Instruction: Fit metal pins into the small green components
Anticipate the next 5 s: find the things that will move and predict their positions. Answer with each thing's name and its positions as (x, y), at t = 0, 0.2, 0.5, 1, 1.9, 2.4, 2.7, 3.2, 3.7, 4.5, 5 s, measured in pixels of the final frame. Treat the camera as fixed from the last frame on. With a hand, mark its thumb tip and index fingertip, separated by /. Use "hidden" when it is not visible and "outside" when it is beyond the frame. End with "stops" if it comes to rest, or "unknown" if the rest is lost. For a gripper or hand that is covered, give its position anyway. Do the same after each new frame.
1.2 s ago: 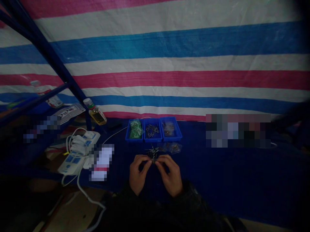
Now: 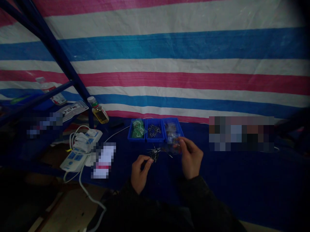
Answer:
right hand: (181, 141)/(179, 139) (179, 138)/(177, 136) (161, 155)/(157, 156) (162, 156)/(159, 157) (160, 163)/(156, 164) (160, 163)/(157, 165) (159, 164)/(156, 162) (159, 164)/(157, 162) (160, 162)/(158, 166) (161, 162)/(157, 163) (161, 162)/(157, 164)

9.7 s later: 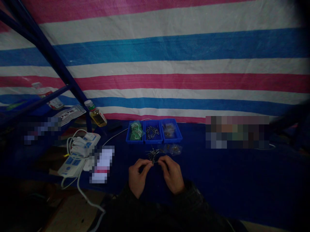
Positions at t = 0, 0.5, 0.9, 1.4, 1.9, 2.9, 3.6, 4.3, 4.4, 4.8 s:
thin metal pin: (156, 162) (161, 147) hidden hidden hidden hidden hidden hidden hidden hidden
thin metal pin: hidden hidden hidden hidden (156, 157) (154, 159) (155, 162) stops
right hand: (161, 161)/(159, 164) (164, 146)/(161, 145) (156, 161)/(153, 161) (155, 162)/(154, 161) (157, 160)/(154, 158) (160, 161)/(155, 158) (159, 164)/(153, 163) stops

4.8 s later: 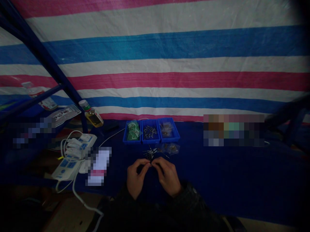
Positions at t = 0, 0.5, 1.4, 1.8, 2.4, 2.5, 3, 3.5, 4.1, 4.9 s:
thin metal pin: (151, 164) (151, 163) (151, 163) (152, 163) (151, 163) (152, 164) (151, 162) (151, 162) (153, 133) hidden
left hand: (149, 164)/(150, 163) (149, 164)/(150, 163) (148, 163)/(148, 162) (148, 163)/(149, 163) (148, 163)/(148, 162) (148, 163)/(148, 162) (147, 163)/(148, 161) (147, 163)/(148, 161) (143, 161)/(142, 157) (145, 161)/(144, 158)
right hand: (155, 164)/(151, 165) (156, 164)/(152, 165) (156, 164)/(153, 164) (156, 164)/(153, 164) (157, 163)/(154, 165) (157, 162)/(154, 165) (156, 163)/(154, 165) (156, 163)/(152, 164) (157, 137)/(155, 135) (156, 153)/(153, 155)

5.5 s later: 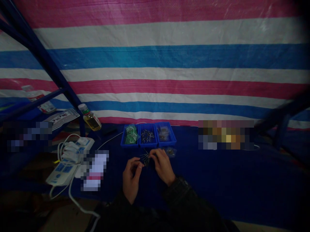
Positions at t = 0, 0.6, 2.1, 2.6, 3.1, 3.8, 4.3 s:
thin metal pin: (149, 157) (145, 167) (147, 167) stops
left hand: (141, 165)/(139, 160) (143, 165)/(143, 165) (146, 166)/(147, 170) (146, 167)/(147, 170) stops
right hand: (153, 155)/(150, 157) (148, 168)/(144, 171) (151, 167)/(147, 168) (151, 167)/(149, 170) stops

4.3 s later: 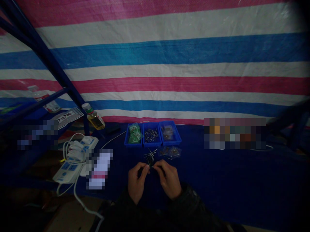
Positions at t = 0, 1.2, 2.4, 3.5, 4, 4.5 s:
thin metal pin: (152, 167) (150, 168) (151, 168) (153, 153) hidden hidden
left hand: (148, 166)/(149, 172) (144, 165)/(143, 176) (147, 166)/(146, 173) unknown
right hand: (156, 167)/(153, 170) (162, 180)/(167, 186) (153, 171)/(152, 169) (158, 152)/(155, 152) (156, 160)/(153, 164) (155, 164)/(152, 166)

